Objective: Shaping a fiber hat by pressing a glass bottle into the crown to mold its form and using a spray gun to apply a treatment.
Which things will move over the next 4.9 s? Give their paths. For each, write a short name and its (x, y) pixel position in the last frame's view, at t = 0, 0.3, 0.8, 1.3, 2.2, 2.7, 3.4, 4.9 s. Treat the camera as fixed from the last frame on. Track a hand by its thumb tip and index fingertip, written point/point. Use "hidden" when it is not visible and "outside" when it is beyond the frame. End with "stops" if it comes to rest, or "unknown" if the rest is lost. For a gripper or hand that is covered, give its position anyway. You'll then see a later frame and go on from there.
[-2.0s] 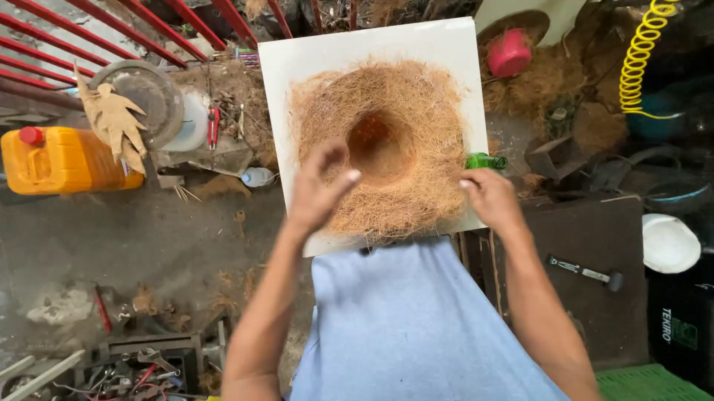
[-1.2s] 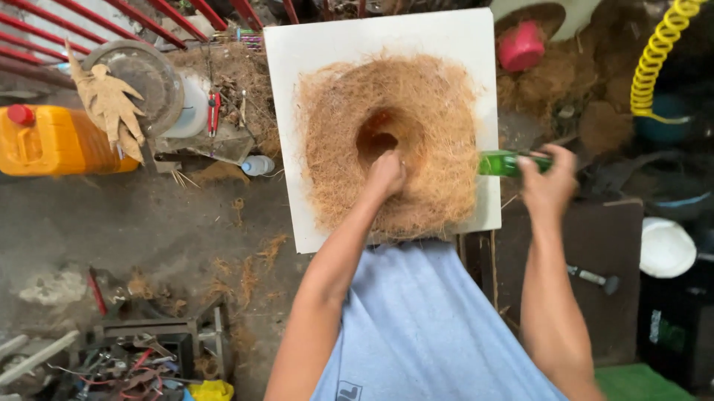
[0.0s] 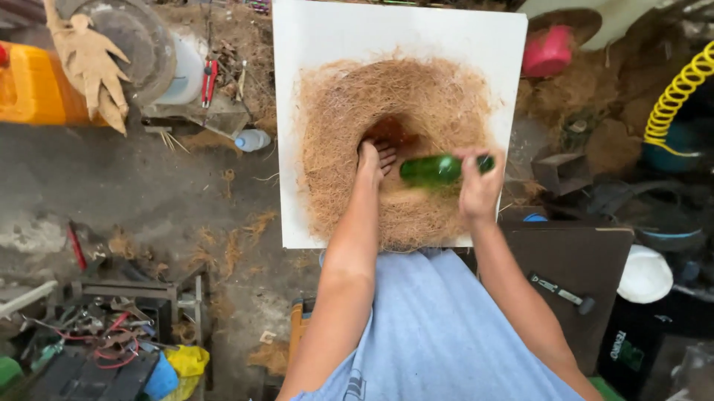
brown coconut fiber hat: (395, 149) (394, 148) (389, 149) (383, 159) (390, 155) (387, 157) (389, 153) (405, 151)
green glass bottle: (442, 169) (443, 184) (467, 217) (465, 196) (422, 115) (471, 61) (522, 78) (475, 160)
left hand: (373, 137)/(388, 143) (374, 136)/(390, 141) (408, 199)/(395, 190) (420, 182)/(416, 166) (405, 179)/(406, 154) (408, 176)/(402, 150) (414, 175)/(405, 150) (418, 171)/(406, 146)
right hand: (467, 154)/(477, 153) (474, 169)/(481, 167) (522, 239)/(511, 239) (477, 239)/(473, 218) (444, 142)/(452, 120) (487, 104)/(495, 90) (526, 119)/(535, 115) (488, 192)/(495, 189)

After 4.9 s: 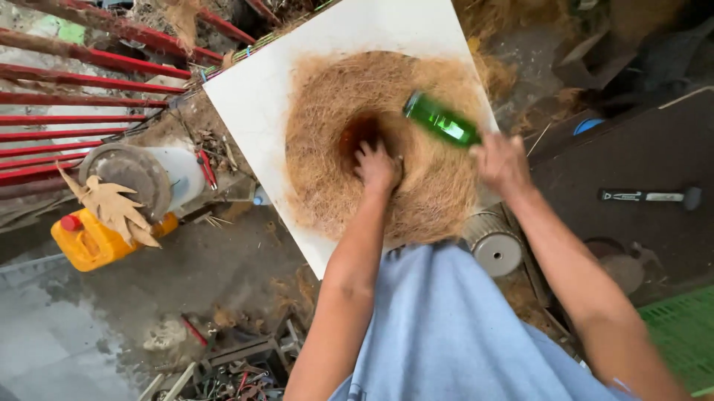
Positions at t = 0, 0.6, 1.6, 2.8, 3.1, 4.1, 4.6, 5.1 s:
brown coconut fiber hat: (379, 145) (383, 151) (383, 158) (403, 150) (398, 147) (445, 208) (373, 264) (323, 282)
green glass bottle: (444, 121) (512, 116) (491, 107) (399, 204) (478, 147) (643, 134) (516, 162) (385, 218)
left hand: (402, 157)/(379, 139) (318, 168)/(287, 155) (323, 190)/(310, 185) (370, 222)/(362, 221) (360, 221)/(332, 222) (457, 294)/(444, 279) (394, 317)/(380, 299) (345, 354)/(338, 371)
right hand: (472, 146)/(482, 138) (492, 157)/(503, 151) (477, 155)/(500, 145) (417, 227)/(413, 198) (520, 190)/(512, 169) (605, 112)/(598, 112) (474, 160)/(467, 153) (402, 255)/(399, 235)

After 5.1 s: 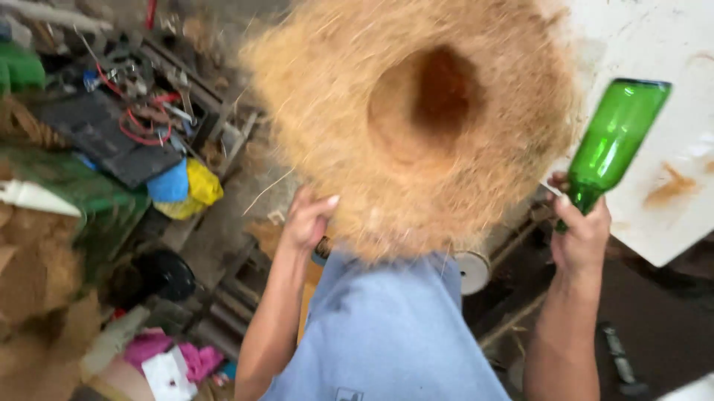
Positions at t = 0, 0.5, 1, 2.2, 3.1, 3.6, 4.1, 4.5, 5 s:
brown coconut fiber hat: (422, 111) (384, 178) (368, 197) (359, 247) (352, 247) (352, 249) (352, 245) (355, 245) (358, 245)
green glass bottle: (614, 143) (557, 166) (482, 201) (441, 276) (366, 286) (359, 280) (357, 283) (353, 289) (366, 282)
left hand: (336, 200)/(305, 204) (284, 206)/(277, 205) (286, 198)/(295, 179) (303, 228)/(310, 210) (364, 296)/(353, 278) (364, 296)/(340, 290) (349, 293)/(337, 270) (358, 299)/(346, 280) (359, 294)/(350, 279)
right hand: (560, 197)/(570, 178) (506, 211)/(515, 191) (448, 233)/(464, 216) (406, 289)/(422, 286) (370, 312)/(384, 289) (370, 296)/(370, 278) (364, 300)/(372, 288) (370, 297)/(370, 294) (387, 279)/(383, 284)

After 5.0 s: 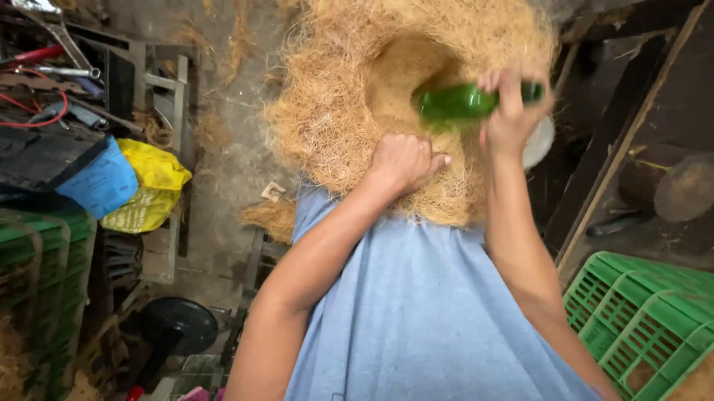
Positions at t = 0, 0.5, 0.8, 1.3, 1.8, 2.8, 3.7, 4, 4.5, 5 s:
green glass bottle: (469, 101) (468, 93) (462, 114) (452, 99) (439, 117) (350, 112) (405, 134) (426, 144) (468, 79) (384, 42)
left hand: (449, 158)/(419, 155) (450, 159)/(417, 157) (446, 168)/(416, 153) (444, 165)/(413, 150) (445, 166)/(417, 155) (433, 162)/(426, 156) (380, 177)/(379, 167) (391, 170)/(392, 153) (448, 163)/(426, 124) (419, 171)/(417, 160)
right hand: (510, 62)/(502, 83) (511, 67)/(511, 85) (501, 80)/(496, 102) (491, 69)/(491, 84) (477, 81)/(471, 101) (307, 111)/(334, 124) (379, 148)/(381, 140) (412, 163)/(412, 161) (518, 31)/(513, 54) (362, 10)/(372, 34)

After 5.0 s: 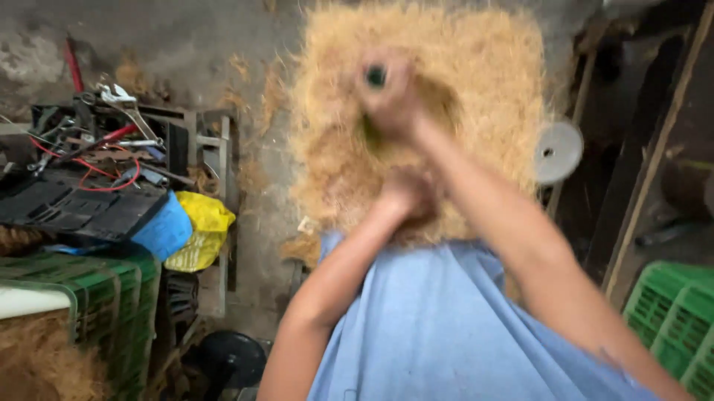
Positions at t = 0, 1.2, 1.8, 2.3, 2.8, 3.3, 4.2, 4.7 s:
brown coconut fiber hat: (417, 118) (420, 123) (420, 132) (416, 123) (415, 126) (427, 145) (421, 145) (421, 151)
green glass bottle: (377, 91) (472, 141) (459, 155) (467, 149) (446, 152) (428, 157) (383, 181) (391, 180)
left hand: (431, 195)/(429, 185) (467, 187)/(427, 196) (444, 203)/(409, 177) (411, 198)/(388, 155) (333, 121)/(286, 94) (348, 184)/(326, 171) (326, 125)/(319, 133) (315, 113)/(312, 114)
right hand: (355, 70)/(365, 87) (502, 110)/(505, 116) (485, 149)/(485, 159) (498, 140)/(496, 148) (462, 136)/(463, 147) (440, 119)/(442, 134) (354, 182)/(366, 186) (359, 197)/(372, 194)

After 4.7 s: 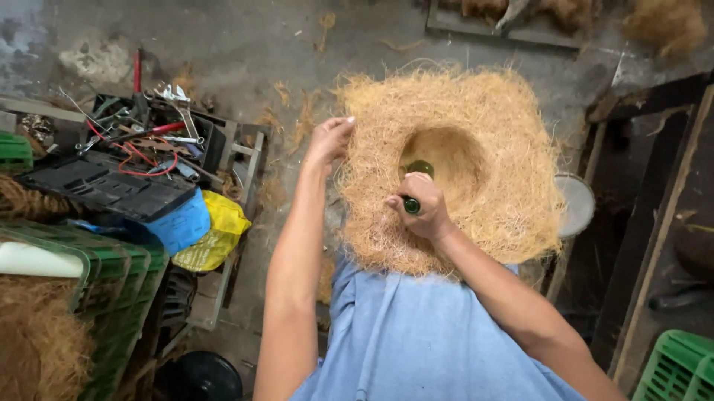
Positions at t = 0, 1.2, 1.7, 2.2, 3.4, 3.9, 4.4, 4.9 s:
brown coconut fiber hat: (445, 169) (441, 167) (440, 167) (439, 168) (441, 166) (440, 166) (438, 162) (434, 158)
green glass bottle: (416, 187) (413, 184) (412, 185) (414, 187) (414, 185) (436, 182) (414, 190) (490, 180)
left hand: (354, 123)/(350, 125) (345, 118)/(345, 120) (339, 107)/(337, 112) (343, 122)/(341, 129) (341, 135)/(340, 143) (344, 152)/(341, 157) (342, 155)/(332, 148) (454, 223)/(440, 208)
right hand: (385, 199)/(396, 199) (381, 195)/(393, 197) (382, 195)/(394, 196) (381, 195)/(392, 197) (382, 195)/(394, 196) (438, 157)/(433, 171) (385, 213)/(394, 215) (542, 165)/(527, 180)

